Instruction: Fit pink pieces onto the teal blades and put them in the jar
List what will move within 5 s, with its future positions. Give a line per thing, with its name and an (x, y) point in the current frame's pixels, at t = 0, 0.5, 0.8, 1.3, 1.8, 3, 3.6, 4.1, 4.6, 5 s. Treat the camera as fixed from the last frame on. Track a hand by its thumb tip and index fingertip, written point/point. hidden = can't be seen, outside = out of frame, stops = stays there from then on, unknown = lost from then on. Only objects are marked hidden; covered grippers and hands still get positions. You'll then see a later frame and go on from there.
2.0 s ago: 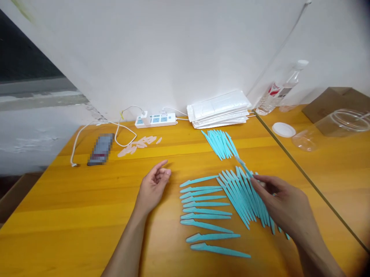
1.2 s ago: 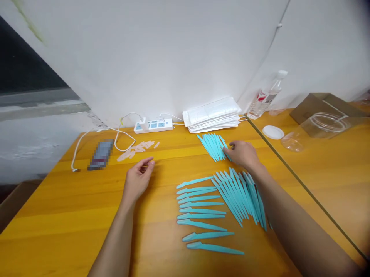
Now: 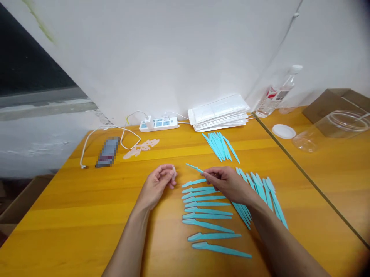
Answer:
teal blade: (202, 172) (199, 179) (199, 181) (199, 182) (227, 179) hidden hidden hidden hidden hidden
teal blade: (232, 149) (232, 149) (232, 149) (232, 149) (232, 149) (230, 149) (217, 160) (212, 171) (207, 175) (205, 179)
pink plastic cap: (173, 169) (175, 172) (177, 174) (180, 177) (220, 164) hidden hidden hidden hidden hidden
pink plastic cap: hidden hidden hidden hidden hidden hidden hidden hidden (181, 174) (188, 180)
left hand: (174, 171)/(174, 169) (173, 169)/(172, 167) (175, 170)/(173, 173) (177, 172)/(174, 177) (172, 167)/(172, 166) (130, 156)/(129, 154) (132, 160)/(130, 161) (141, 160)/(139, 161) (178, 176)/(178, 175) (184, 181)/(185, 179)
right hand: (203, 175)/(208, 184) (199, 179)/(207, 192) (199, 181)/(204, 193) (200, 183)/(207, 195) (224, 181)/(226, 189) (225, 148)/(226, 150) (224, 165)/(224, 166) (219, 174)/(218, 177) (213, 176)/(214, 182) (210, 180)/(211, 186)

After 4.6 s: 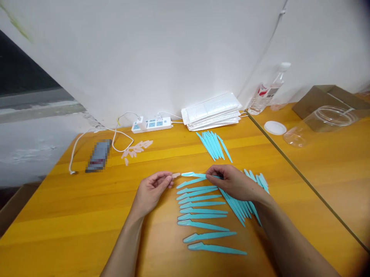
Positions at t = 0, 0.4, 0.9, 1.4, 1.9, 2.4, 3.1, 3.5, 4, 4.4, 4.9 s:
teal blade: (201, 175) (199, 180) (243, 191) hidden hidden hidden hidden hidden hidden hidden hidden
teal blade: (225, 148) (225, 148) (225, 148) (225, 148) (228, 149) (223, 156) (220, 151) (198, 178) (200, 184) (243, 192) hidden
pink plastic cap: (176, 175) (182, 181) (234, 171) hidden hidden hidden hidden hidden hidden hidden hidden
pink plastic cap: (126, 162) (126, 162) (126, 162) (139, 166) (151, 170) (164, 173) (169, 177) (173, 177) (187, 180) hidden hidden
left hand: (172, 178)/(172, 176) (179, 183)/(180, 180) (160, 172)/(157, 164) (132, 161)/(130, 157) (127, 161)/(125, 161) (165, 170)/(162, 168) (166, 173)/(165, 172) (169, 173)/(167, 180) (184, 176)/(183, 183) (168, 171)/(168, 173) (124, 159)/(122, 156)
right hand: (208, 176)/(209, 182) (204, 180)/(206, 186) (241, 187)/(244, 195) (232, 156)/(235, 157) (227, 151)/(231, 153) (228, 158)/(227, 158) (223, 155)/(221, 157) (207, 177)/(208, 186) (211, 185)/(213, 194) (242, 190)/(250, 201) (216, 145)/(219, 149)

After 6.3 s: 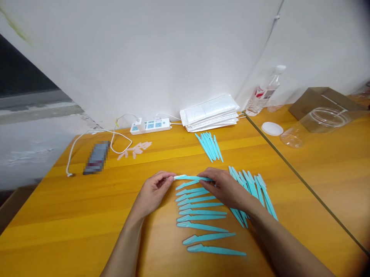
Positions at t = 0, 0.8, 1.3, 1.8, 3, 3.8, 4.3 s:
teal blade: (195, 178) (242, 191) hidden hidden hidden hidden hidden
teal blade: (219, 148) (219, 148) (221, 147) (224, 160) (201, 177) (202, 178) (205, 183)
pink plastic cap: hidden hidden hidden hidden (170, 174) (180, 174) (192, 175)
left hand: (173, 179)/(177, 177) (157, 168)/(155, 162) (128, 154)/(123, 154) (128, 164)/(128, 163) (172, 177)/(174, 173) (176, 173)/(174, 174) (183, 175)/(182, 171)
right hand: (202, 181)/(198, 182) (235, 171)/(241, 172) (219, 148)/(222, 151) (221, 163)/(220, 164) (203, 179)/(215, 188) (204, 180)/(215, 190) (210, 185)/(222, 200)

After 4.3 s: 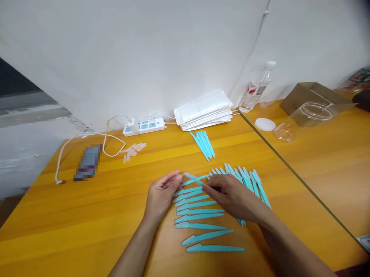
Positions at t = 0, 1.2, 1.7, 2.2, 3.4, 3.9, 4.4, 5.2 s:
teal blade: hidden (214, 144) (206, 159) (197, 169) (196, 175) (196, 173) (197, 177) (198, 178)
pink plastic cap: hidden hidden (140, 166) (170, 169) (181, 171) (171, 171) (175, 172) (185, 176)
left hand: (179, 176)/(178, 172) (129, 158)/(125, 158) (144, 167)/(141, 167) (168, 169)/(166, 165) (179, 172)/(177, 169) (166, 167)/(165, 168) (171, 174)/(171, 171) (183, 178)/(181, 172)
right hand: (207, 184)/(219, 198) (214, 145)/(214, 147) (208, 162)/(209, 168) (197, 171)/(194, 171) (195, 175)/(207, 184) (198, 172)/(210, 181) (198, 175)/(211, 183) (199, 178)/(202, 188)

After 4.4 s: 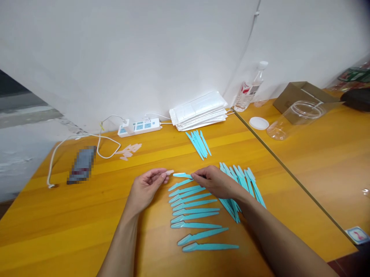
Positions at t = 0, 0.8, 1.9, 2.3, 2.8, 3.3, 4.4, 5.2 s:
teal blade: (206, 143) (206, 143) (205, 145) (211, 144) (191, 187) (188, 189) (236, 191) hidden
pink plastic cap: (170, 172) (180, 176) hidden hidden hidden hidden hidden hidden
pink plastic cap: hidden hidden hidden (130, 161) (166, 180) (171, 188) hidden hidden
left hand: (166, 175)/(166, 171) (178, 178)/(177, 172) (122, 164)/(123, 158) (129, 163)/(128, 163) (158, 181)/(160, 180) (165, 189)/(168, 189) (155, 182)/(155, 175) (129, 161)/(131, 160)
right hand: (193, 175)/(206, 182) (194, 178)/(198, 187) (206, 145)/(210, 141) (211, 145)/(214, 147) (199, 184)/(199, 189) (196, 188)/(197, 195) (232, 186)/(237, 187) (205, 146)/(206, 150)

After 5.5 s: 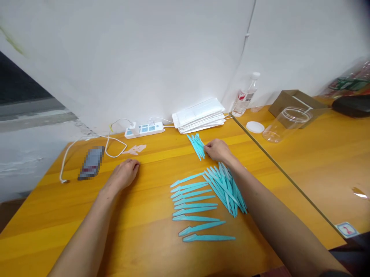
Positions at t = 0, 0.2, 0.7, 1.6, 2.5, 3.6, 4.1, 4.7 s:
teal blade: (204, 146) (205, 143) (191, 178) (230, 188) hidden hidden hidden hidden
teal blade: hidden hidden (206, 149) (206, 149) (204, 146) (191, 177) (191, 181) (193, 184)
pink plastic cap: hidden hidden (167, 174) (222, 168) hidden hidden hidden hidden
pink plastic cap: hidden hidden hidden hidden hidden (170, 175) (171, 176) (181, 181)
left hand: (139, 165)/(140, 167) (141, 164)/(143, 164) (162, 174)/(161, 173) (170, 176)/(168, 170) (135, 156)/(137, 154) (164, 176)/(164, 173) (166, 177)/(166, 176) (177, 178)/(177, 180)
right hand: (207, 147)/(207, 153) (206, 145)/(204, 151) (196, 181)/(199, 188) (226, 186)/(227, 194) (204, 146)/(203, 148) (192, 180)/(197, 189) (192, 184)/(194, 195) (192, 186)/(193, 195)

